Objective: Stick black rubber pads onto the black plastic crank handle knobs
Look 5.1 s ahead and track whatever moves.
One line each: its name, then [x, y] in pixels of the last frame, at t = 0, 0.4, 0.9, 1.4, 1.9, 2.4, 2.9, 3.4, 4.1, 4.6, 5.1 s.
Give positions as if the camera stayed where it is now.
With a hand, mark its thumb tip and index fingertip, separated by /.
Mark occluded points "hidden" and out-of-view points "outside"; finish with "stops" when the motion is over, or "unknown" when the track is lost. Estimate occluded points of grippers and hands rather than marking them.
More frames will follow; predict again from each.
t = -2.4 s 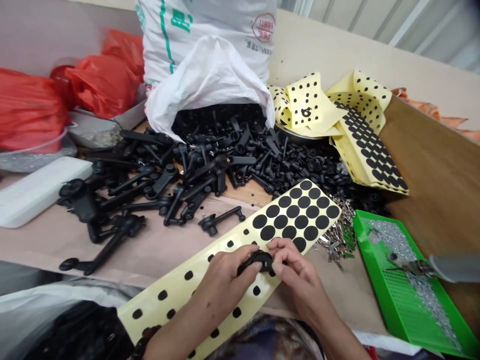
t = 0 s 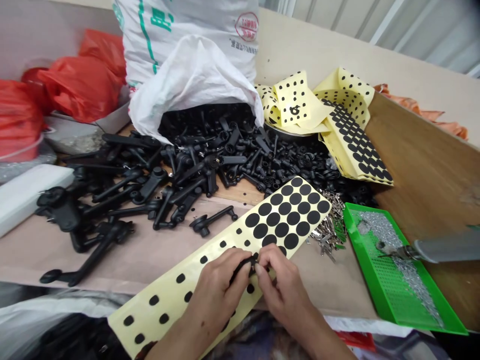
black plastic crank handle: [245, 265] [241, 267] [244, 265] [252, 266] [252, 264] [242, 268] [230, 284] [238, 265] [243, 267] [246, 270] [244, 279]
black rubber ring pad: [252, 260] [250, 264] [253, 261] [254, 264] [254, 262] [252, 263] [239, 262] [233, 251] [239, 261] [245, 265] [244, 276]
left hand: [247, 263]/[256, 260] [244, 263]/[252, 259] [245, 265]/[254, 254] [245, 269]/[257, 257] [247, 267]/[257, 258] [250, 266]/[257, 268] [231, 260]/[238, 256] [225, 248]/[232, 238] [234, 251]/[245, 244] [243, 260]/[250, 252] [245, 265]/[249, 270]
right hand: [261, 266]/[262, 279] [260, 267]/[259, 272] [265, 266]/[261, 262] [263, 275]/[259, 284] [262, 267]/[257, 279] [259, 269]/[257, 281] [268, 271]/[246, 271] [240, 285]/[240, 248] [255, 268]/[250, 268] [258, 267]/[253, 278] [253, 268]/[256, 279]

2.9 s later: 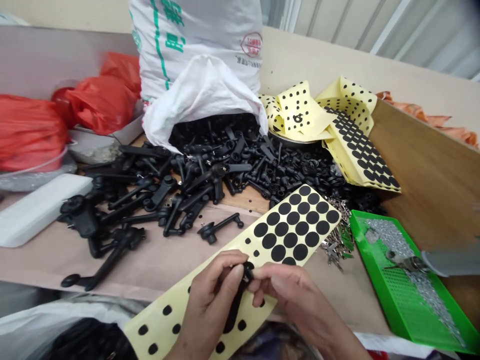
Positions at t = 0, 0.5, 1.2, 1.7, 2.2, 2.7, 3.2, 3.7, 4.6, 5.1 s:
black plastic crank handle: [239, 292] [245, 273] [250, 275] [253, 278] [252, 287] [253, 282] [259, 290] [259, 266] [251, 283] [253, 284]
black rubber ring pad: [247, 270] [240, 259] [246, 269] [253, 273] [252, 284] [238, 274] [244, 290] [253, 255] [260, 279] [261, 284]
left hand: [239, 268]/[245, 264] [233, 256]/[239, 245] [242, 259]/[251, 252] [250, 268]/[257, 260] [252, 273]/[257, 279] [236, 264]/[242, 262] [250, 273]/[252, 281] [255, 267]/[251, 240] [263, 292]/[272, 274] [249, 285]/[258, 285]
right hand: [276, 279]/[254, 279] [247, 293]/[247, 256] [262, 276]/[258, 276] [265, 275]/[261, 287] [260, 276]/[263, 287] [262, 298]/[248, 271] [262, 303]/[248, 300] [251, 280]/[248, 268] [266, 284]/[263, 277] [265, 257]/[266, 270]

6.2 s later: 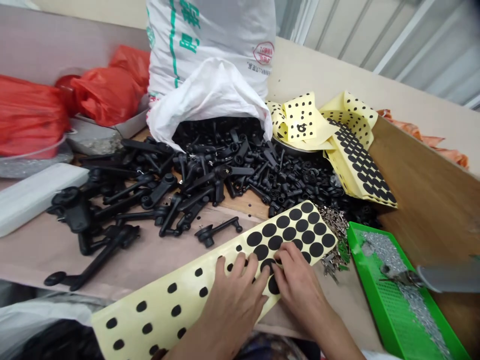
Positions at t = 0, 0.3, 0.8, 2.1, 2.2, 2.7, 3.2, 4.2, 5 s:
black plastic crank handle: [217, 229] [217, 229] [217, 229] [250, 263] [251, 263] [250, 264] [250, 263] [230, 291] [251, 320]
black rubber ring pad: [268, 266] [266, 268] [265, 287] [263, 263] [263, 264] [260, 264] [259, 261] [243, 269] [260, 287]
left hand: [269, 291]/[268, 267] [271, 291]/[269, 269] [231, 248]/[232, 230] [256, 274]/[264, 250] [252, 277]/[265, 250] [248, 275]/[264, 249] [253, 265]/[261, 250] [244, 264]/[251, 261] [250, 293]/[260, 273]
right hand: [278, 264]/[272, 265] [278, 266]/[274, 275] [277, 281]/[278, 293] [275, 260]/[278, 266] [275, 260]/[278, 267] [271, 261]/[275, 267] [269, 261]/[274, 267] [271, 254]/[257, 255] [266, 283]/[247, 289]

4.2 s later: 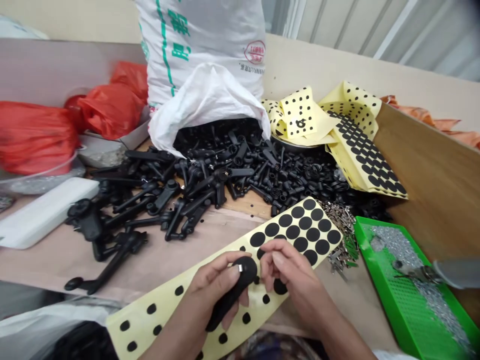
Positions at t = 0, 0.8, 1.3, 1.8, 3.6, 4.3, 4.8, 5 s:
black plastic crank handle: [231, 292] [257, 318] hidden hidden hidden hidden hidden hidden
black plastic crank handle: hidden hidden hidden hidden [240, 185] [264, 259] [265, 264] [265, 264]
black rubber ring pad: [245, 270] [262, 288] hidden hidden hidden hidden hidden hidden
black rubber ring pad: [280, 286] [280, 286] [280, 286] [279, 285] [279, 270] [288, 259] [280, 262] [279, 263]
left hand: [244, 265]/[252, 262] [250, 294]/[262, 274] unknown
right hand: [271, 254]/[258, 255] [268, 283]/[250, 290] [285, 273]/[280, 280] [293, 280]/[285, 283] [293, 270]/[292, 275] [299, 257]/[302, 266] [290, 260]/[294, 269] [290, 261]/[294, 271]

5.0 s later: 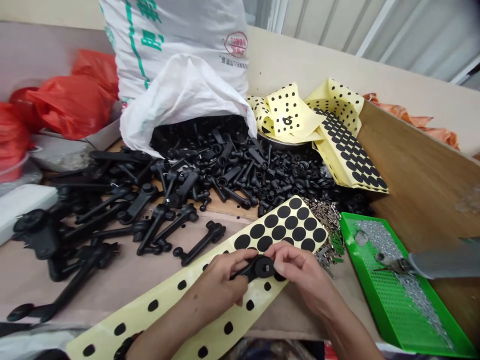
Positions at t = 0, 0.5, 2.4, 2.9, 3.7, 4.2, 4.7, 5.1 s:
black plastic crank handle: [200, 245] [200, 245] [200, 245] [200, 245] [200, 245] [200, 245] [214, 231] [236, 262]
yellow sheet of black pads: [215, 286] [215, 286] [215, 286] [212, 289] [209, 287] [209, 289] [212, 296] [212, 296]
black rubber ring pad: [248, 257] [248, 257] [248, 257] [247, 257] [246, 258] [246, 259] [246, 280] [261, 271]
left hand: [245, 282]/[261, 255] [248, 278]/[259, 256] [196, 315]/[217, 298] [229, 277]/[247, 265] [230, 274]/[248, 261] [235, 277]/[247, 265] [204, 238]/[210, 219] [243, 272]/[249, 250]
right hand: [275, 265]/[280, 274] [271, 266]/[277, 273] [259, 255]/[253, 257] [261, 253]/[256, 258] [260, 252]/[255, 254] [258, 259]/[256, 268] [259, 276]/[263, 283] [275, 267]/[278, 276]

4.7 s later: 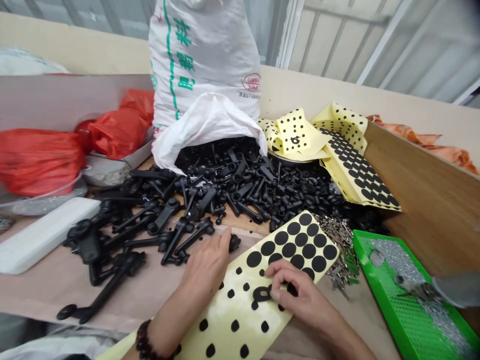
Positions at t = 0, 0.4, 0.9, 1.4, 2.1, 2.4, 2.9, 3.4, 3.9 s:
black plastic crank handle: [229, 244] [251, 276] [256, 291] [254, 295] [250, 292] [250, 297] [202, 359] hidden hidden
yellow sheet of black pads: [231, 295] [231, 295] [231, 295] [231, 295] [231, 295] [231, 295] [231, 295] [231, 295] [226, 312]
black rubber ring pad: [262, 294] [277, 284] [271, 283] [268, 285] [260, 285] [257, 295] [210, 358] hidden hidden
left hand: [220, 251]/[225, 232] [259, 285]/[263, 264] [261, 273]/[268, 267] [258, 276]/[266, 270] [256, 283]/[258, 277] [255, 294]/[259, 281] outside/[214, 337] outside/[213, 331] [280, 326]/[293, 308]
right hand: [274, 292]/[278, 299] [290, 280]/[293, 290] [284, 279]/[287, 288] [280, 283]/[285, 291] [281, 275]/[272, 279] [270, 279]/[257, 274] [247, 353]/[235, 313] [300, 290]/[292, 283] [302, 299]/[292, 296]

